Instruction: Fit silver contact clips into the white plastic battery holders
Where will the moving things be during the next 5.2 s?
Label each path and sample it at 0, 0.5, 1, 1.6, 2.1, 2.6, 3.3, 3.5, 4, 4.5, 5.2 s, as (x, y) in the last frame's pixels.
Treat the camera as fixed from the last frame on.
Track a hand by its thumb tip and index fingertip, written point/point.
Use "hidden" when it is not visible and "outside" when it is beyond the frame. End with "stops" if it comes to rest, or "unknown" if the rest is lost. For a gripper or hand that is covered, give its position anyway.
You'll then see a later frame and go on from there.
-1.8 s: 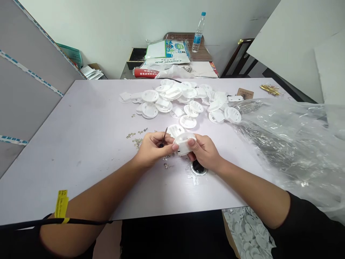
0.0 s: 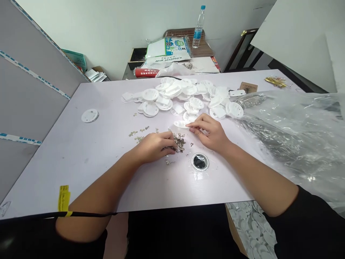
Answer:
round white plastic battery holder: (182, 126) (199, 124) (195, 126) (186, 134) (182, 136) (181, 138) (188, 142) (188, 144) (194, 143) (193, 145) (193, 146)
thin metal pick tool: (170, 148) (168, 143) (166, 136) (168, 131) (168, 130) (168, 132) (173, 137) (173, 139) (183, 142) (184, 143) (186, 143)
left hand: (173, 151)/(177, 150) (177, 150)/(175, 151) (174, 137)/(172, 139) (175, 133)/(171, 136) (174, 133)/(171, 135) (175, 132)/(171, 133) (182, 138)/(175, 139) (183, 140)/(177, 140) (172, 144)/(180, 144) (169, 145)/(182, 144) (171, 146)/(178, 148)
right hand: (191, 129)/(186, 127) (208, 112)/(204, 118) (198, 119)/(193, 123) (182, 139)/(180, 124) (181, 141)/(177, 126) (179, 143)/(175, 127) (175, 155)/(181, 129) (174, 156)/(178, 133) (190, 151)/(190, 140) (189, 150)/(189, 142) (188, 150)/(188, 143)

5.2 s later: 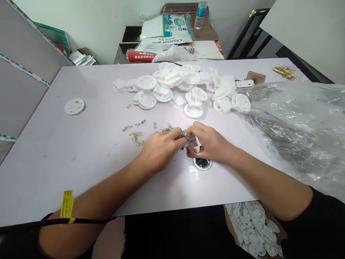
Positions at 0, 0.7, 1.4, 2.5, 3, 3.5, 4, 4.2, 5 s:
round white plastic battery holder: (195, 143) (199, 143) (199, 142) (183, 128) (185, 131) (185, 128) (196, 115) (196, 115) (193, 118)
thin metal pick tool: (187, 140) (192, 141) (192, 140) (168, 125) (163, 126) (163, 130) (169, 155) (168, 149) (168, 151)
left hand: (171, 142)/(178, 145) (177, 143)/(181, 147) (176, 142)/(182, 145) (175, 132)/(172, 136) (180, 142)/(169, 138) (180, 136)/(175, 132) (167, 163)/(170, 161) (166, 154)/(167, 154) (162, 153)/(161, 155)
right hand: (190, 147)/(190, 139) (191, 149)/(195, 139) (192, 149)/(195, 139) (188, 127)/(184, 134) (185, 132)/(189, 138) (195, 121)/(185, 129) (194, 121)/(196, 114) (194, 121)/(196, 114) (192, 123)/(194, 116)

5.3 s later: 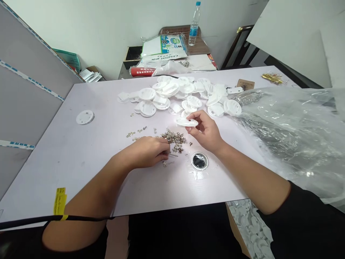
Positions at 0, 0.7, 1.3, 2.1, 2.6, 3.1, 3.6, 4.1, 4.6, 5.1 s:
round white plastic battery holder: (187, 122) (179, 129) (179, 130) (176, 134) (179, 134) (181, 137) (181, 141) (183, 140) (194, 143) (195, 144)
thin metal pick tool: (170, 154) (157, 128) (161, 131) (163, 132) (157, 130) (157, 128) (154, 130) (157, 130) (183, 144) (185, 148)
left hand: (165, 155)/(164, 157) (170, 131)/(169, 130) (171, 135)/(169, 133) (172, 135)/(169, 136) (174, 137)/(169, 136) (170, 143)/(167, 139) (173, 144)/(167, 143) (179, 143)/(173, 140) (169, 146)/(181, 145) (167, 149)/(183, 149)
right hand: (185, 129)/(189, 121) (184, 138)/(180, 126) (184, 138)/(178, 130) (182, 140)/(176, 136) (182, 143)/(181, 135) (181, 150)/(185, 137) (179, 154)/(184, 145) (184, 149)/(186, 145) (198, 148)/(200, 149) (197, 149)/(201, 151)

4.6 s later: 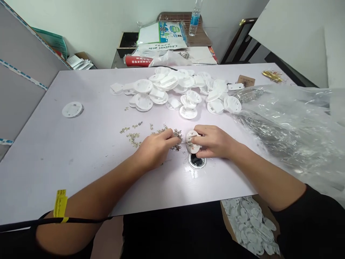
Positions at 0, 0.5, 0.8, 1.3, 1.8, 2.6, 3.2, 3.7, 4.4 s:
round white plastic battery holder: (193, 142) (194, 143) (194, 144) (194, 144) (198, 136) (173, 133) (121, 95) (102, 106) (89, 105)
round white plastic battery holder: (188, 112) (188, 112) (188, 112) (188, 112) (188, 112) (188, 112) (187, 113) (190, 118) (194, 124)
thin metal pick tool: (181, 142) (182, 146) (183, 147) (185, 145) (182, 139) (158, 123) (110, 102) (109, 104) (157, 137)
left hand: (166, 144)/(178, 143) (164, 147)/(181, 147) (164, 148)/(179, 148) (172, 147)/(175, 151) (177, 143)/(182, 140) (170, 133)/(165, 134) (126, 101)/(121, 101) (117, 107)/(115, 102) (162, 139)/(162, 138)
right hand: (196, 146)/(199, 147) (196, 148)/(200, 149) (195, 148)/(199, 150) (194, 150)/(199, 150) (197, 142)/(199, 139) (175, 128)/(190, 138) (190, 117)/(190, 120) (192, 119)/(195, 124) (190, 123)/(194, 117)

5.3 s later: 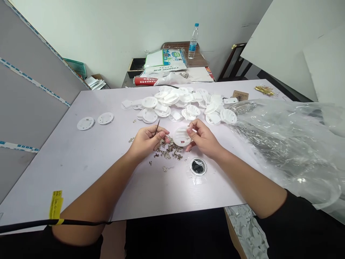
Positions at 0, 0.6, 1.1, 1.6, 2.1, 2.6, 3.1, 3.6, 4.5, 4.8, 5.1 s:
round white plastic battery holder: (182, 136) (181, 136) (179, 136) (178, 138) (177, 140) (177, 141) (185, 145) (195, 153) stops
thin metal pick tool: (157, 128) (158, 131) (154, 129) (157, 132) (158, 132) (161, 133) (171, 137) (184, 150) (185, 151) (188, 152) (189, 152)
left hand: (167, 132)/(166, 134) (172, 138)/(166, 139) (169, 132)/(165, 132) (170, 135)/(168, 135) (171, 137)/(168, 138) (175, 139)/(169, 137) (182, 141)/(175, 143) (170, 151)/(181, 150) (170, 153)/(183, 152) (172, 152)/(179, 155) (174, 153)/(178, 157)
right hand: (187, 129)/(191, 131) (182, 134)/(189, 131) (180, 137)/(187, 132) (180, 141)/(183, 135) (179, 143)/(181, 138) (180, 144)/(182, 139) (174, 160)/(178, 133) (190, 157)/(192, 150) (191, 157)/(194, 153) stops

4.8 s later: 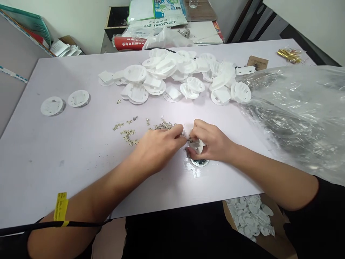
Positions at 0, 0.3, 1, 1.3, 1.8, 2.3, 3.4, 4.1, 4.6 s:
round white plastic battery holder: (197, 145) (197, 143) (204, 126) (190, 126) (189, 127) (203, 115) (200, 114) (200, 115) (188, 129)
thin metal pick tool: (187, 140) (189, 140) (177, 132) (169, 133) (163, 133) (164, 138) (173, 149) (168, 145) (169, 131)
left hand: (168, 142)/(177, 144) (170, 142)/(175, 146) (182, 138)/(186, 129) (186, 138)/(182, 134) (183, 136)/(174, 134) (168, 143)/(168, 142) (168, 145)/(166, 148) (168, 137)/(170, 139) (173, 127)/(172, 131)
right hand: (190, 147)/(197, 143) (189, 148)/(198, 142) (192, 138)/(199, 123) (197, 127)/(186, 131) (197, 126)/(186, 139) (206, 120)/(197, 111) (203, 123)/(197, 108) (200, 125)/(197, 109) (186, 147)/(186, 123)

